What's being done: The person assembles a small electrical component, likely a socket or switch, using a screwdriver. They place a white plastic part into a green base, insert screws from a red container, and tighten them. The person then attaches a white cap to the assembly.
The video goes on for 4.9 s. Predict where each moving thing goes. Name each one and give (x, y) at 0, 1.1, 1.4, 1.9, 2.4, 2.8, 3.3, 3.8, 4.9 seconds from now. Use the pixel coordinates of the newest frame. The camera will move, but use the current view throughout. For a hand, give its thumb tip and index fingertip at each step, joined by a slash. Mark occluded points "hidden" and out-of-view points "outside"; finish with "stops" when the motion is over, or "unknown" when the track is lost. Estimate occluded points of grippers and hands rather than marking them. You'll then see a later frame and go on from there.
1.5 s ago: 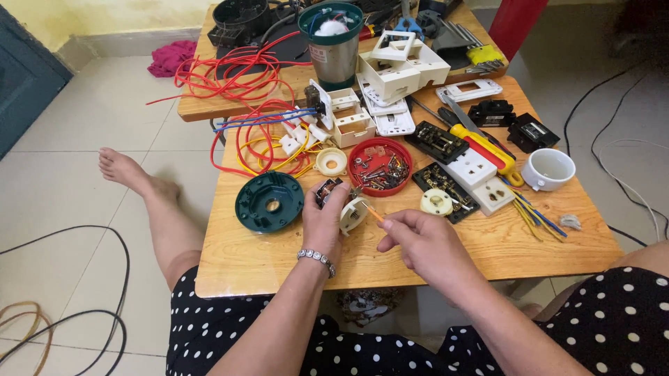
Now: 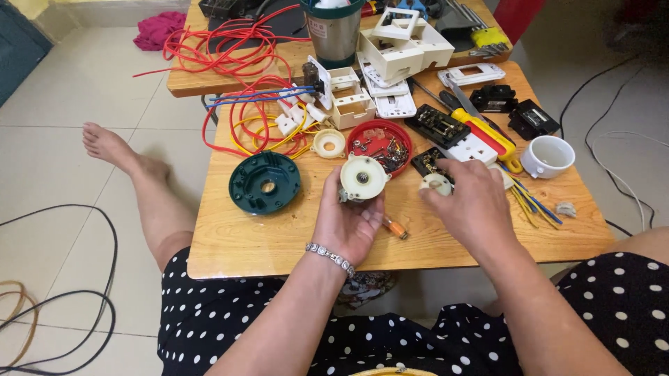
small motor with white plastic housing: (363, 181) (365, 193) (364, 192) (362, 191) (362, 192) (363, 192) (364, 192) (365, 192) (332, 192)
white plastic gear with shaft: (435, 186) (376, 173) (373, 176) (371, 175) (373, 175) (375, 176) (375, 178) (374, 177) (327, 175)
left hand: (335, 165)/(361, 183) (346, 167)/(373, 187) (346, 164)/(372, 185) (345, 163)/(371, 184) (346, 164)/(372, 183) (346, 164)/(374, 182) (347, 166)/(373, 185) (349, 166)/(374, 184) (308, 173)/(337, 187)
right hand: (432, 193)/(442, 166) (369, 196)/(375, 160) (367, 201)/(371, 166) (368, 195)/(372, 165) (371, 196)/(382, 164) (367, 197)/(378, 161) (372, 187)/(378, 167) (374, 187)/(373, 165) (347, 173)/(338, 161)

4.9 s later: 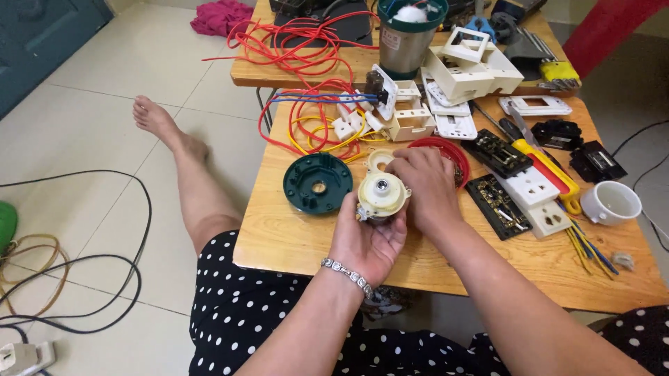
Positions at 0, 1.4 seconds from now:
small motor with white plastic housing: (379, 206) (407, 218)
white plastic gear with shaft: (382, 189) (423, 200)
cream plastic ring cap: (380, 162) (430, 208)
left hand: (359, 183)/(384, 201) (394, 185)/(413, 209)
right hand: (393, 188)/(387, 174) (436, 206)/(439, 184)

